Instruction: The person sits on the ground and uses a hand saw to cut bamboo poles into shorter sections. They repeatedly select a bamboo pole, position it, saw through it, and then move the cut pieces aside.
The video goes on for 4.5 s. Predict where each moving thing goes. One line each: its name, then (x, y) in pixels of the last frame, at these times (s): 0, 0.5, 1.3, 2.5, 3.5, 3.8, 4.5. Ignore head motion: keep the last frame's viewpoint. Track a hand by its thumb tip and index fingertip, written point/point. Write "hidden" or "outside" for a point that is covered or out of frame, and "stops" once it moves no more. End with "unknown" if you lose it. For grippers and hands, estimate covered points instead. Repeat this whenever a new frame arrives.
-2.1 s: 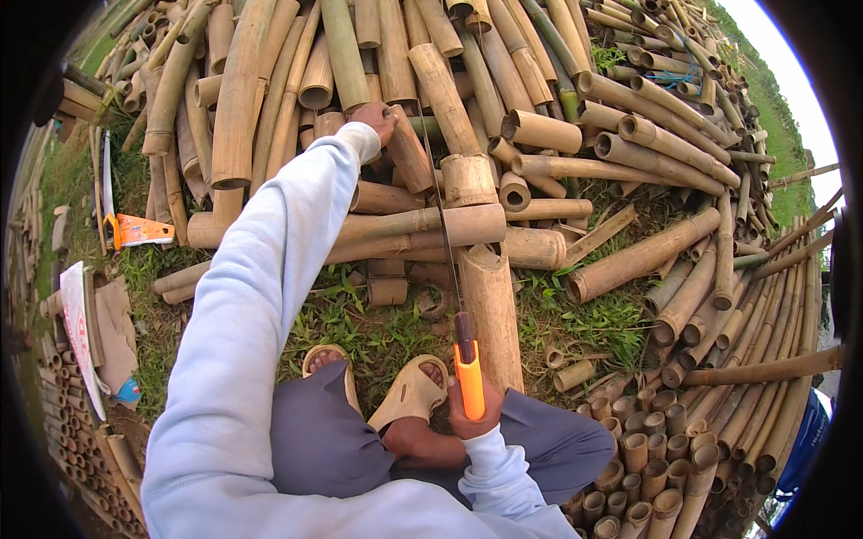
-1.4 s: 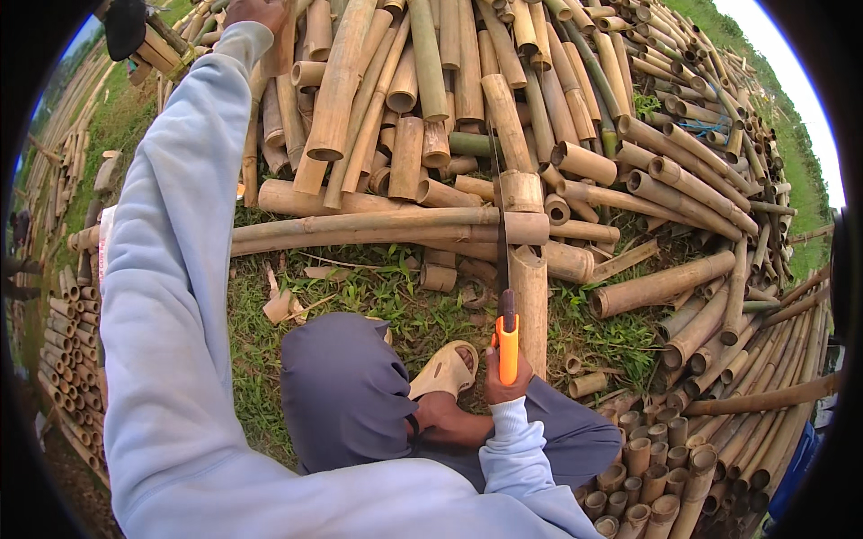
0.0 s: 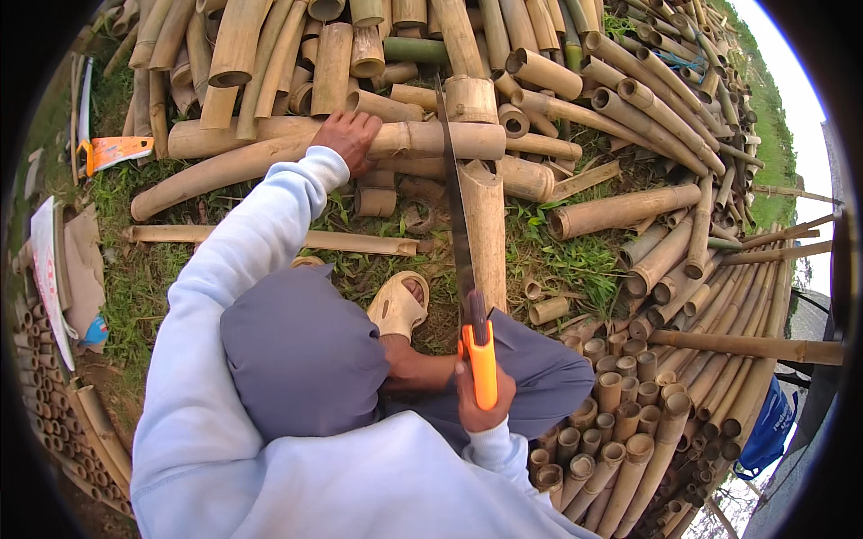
hand saw with orange handle: (471, 286) (467, 310) (463, 206) (463, 207) (466, 256) (468, 312) (465, 216)
right hand: (457, 360)/(462, 343) (457, 360)/(463, 345) (446, 293)/(448, 292) (445, 290)/(451, 288) (458, 336)/(464, 326) (455, 378)/(464, 360) (451, 303)/(457, 303)

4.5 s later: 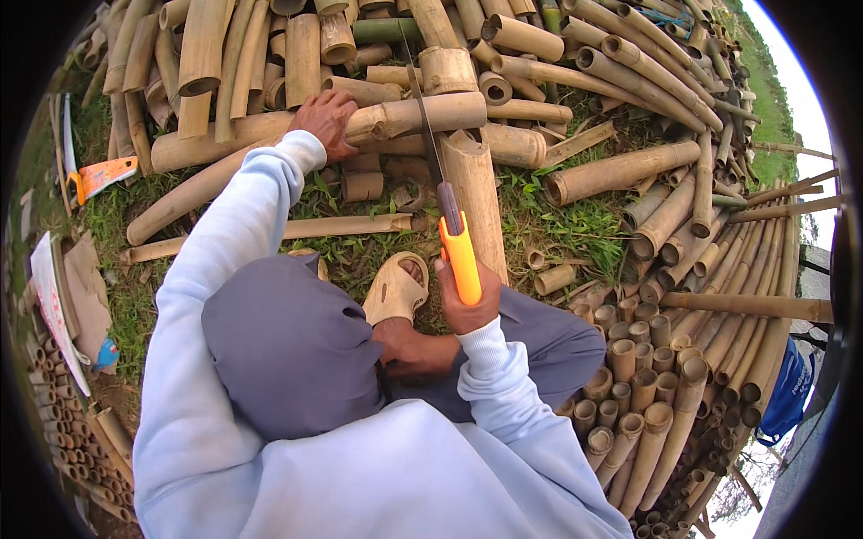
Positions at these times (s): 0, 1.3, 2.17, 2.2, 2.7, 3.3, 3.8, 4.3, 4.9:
hand saw with orange handle: (444, 186) (450, 205) (468, 235) (477, 240) (510, 241) (475, 221) (465, 220) (458, 238) (444, 186)
long curved bamboo pole: (299, 141) (293, 145) (284, 146) (281, 148) (292, 156) (291, 149) stops
left hand: (348, 145)/(349, 108) (349, 152)/(347, 116) (339, 151)/(332, 115) (341, 152)/(332, 116) (346, 162)/(342, 125) (348, 151)/(355, 115) (350, 150)/(358, 108) stops
right hand: (442, 278)/(449, 277) (450, 298)/(459, 283) (470, 337)/(479, 324) (478, 347)/(488, 333) (508, 351)/(518, 327) (475, 322)/(483, 298) (468, 314)/(474, 291) (460, 320)/(465, 304) (445, 281)/(450, 272)

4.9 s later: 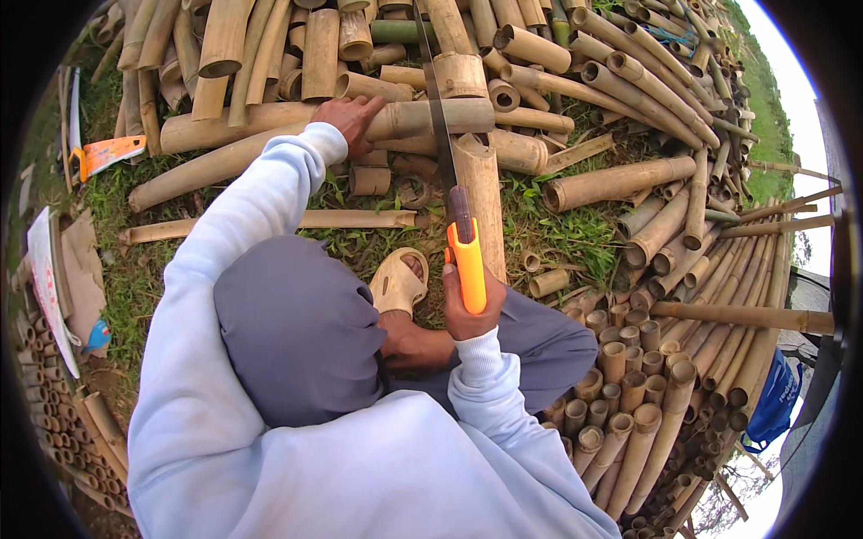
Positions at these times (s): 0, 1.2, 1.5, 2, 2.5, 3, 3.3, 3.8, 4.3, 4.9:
hand saw with orange handle: (454, 186) (463, 246) (461, 241) (468, 272) (460, 278) (465, 275) (452, 208) (460, 258) (476, 269) (472, 238)
right hand: (449, 277)/(454, 269) (458, 319)/(464, 297) (451, 314)/(457, 295) (459, 340)/(465, 320) (453, 333)/(462, 307) (456, 338)/(464, 317) (445, 290)/(450, 280) (454, 333)/(461, 316) (474, 341)/(480, 323) (473, 325)/(477, 314)

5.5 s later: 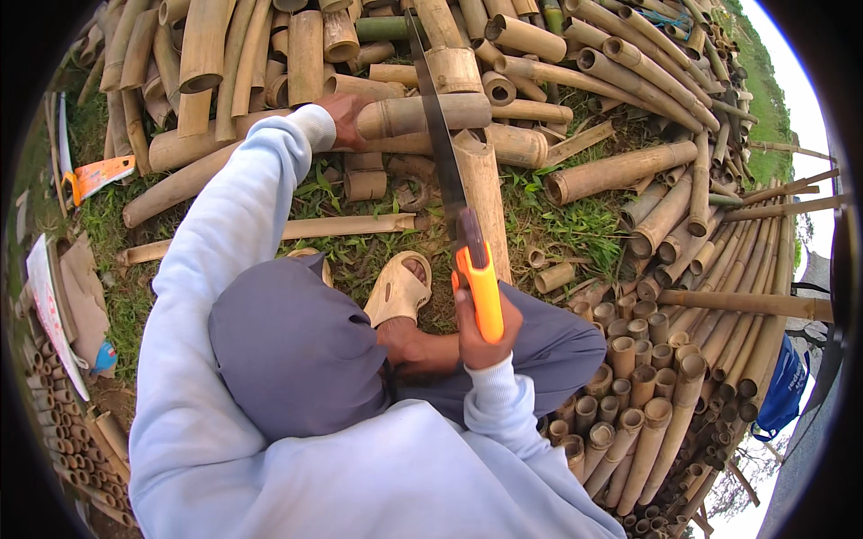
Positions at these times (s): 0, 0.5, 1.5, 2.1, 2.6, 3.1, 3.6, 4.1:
hand saw with orange handle: (461, 209) (458, 196) (473, 220) (456, 182) (442, 182) (445, 174) (460, 181) (452, 231)
left hand: (356, 145)/(374, 109) (354, 143)/(374, 111) (347, 136)/(363, 109) (351, 126)/(362, 109) (348, 124)/(355, 110) (360, 144)/(358, 106) stops
right hand: (459, 303)/(463, 286) (456, 288)/(461, 282) (478, 331)/(484, 308) (458, 280)/(461, 265) (443, 280)/(448, 256) (442, 252)/(446, 237) (458, 280)/(463, 258) (449, 316)/(455, 305)

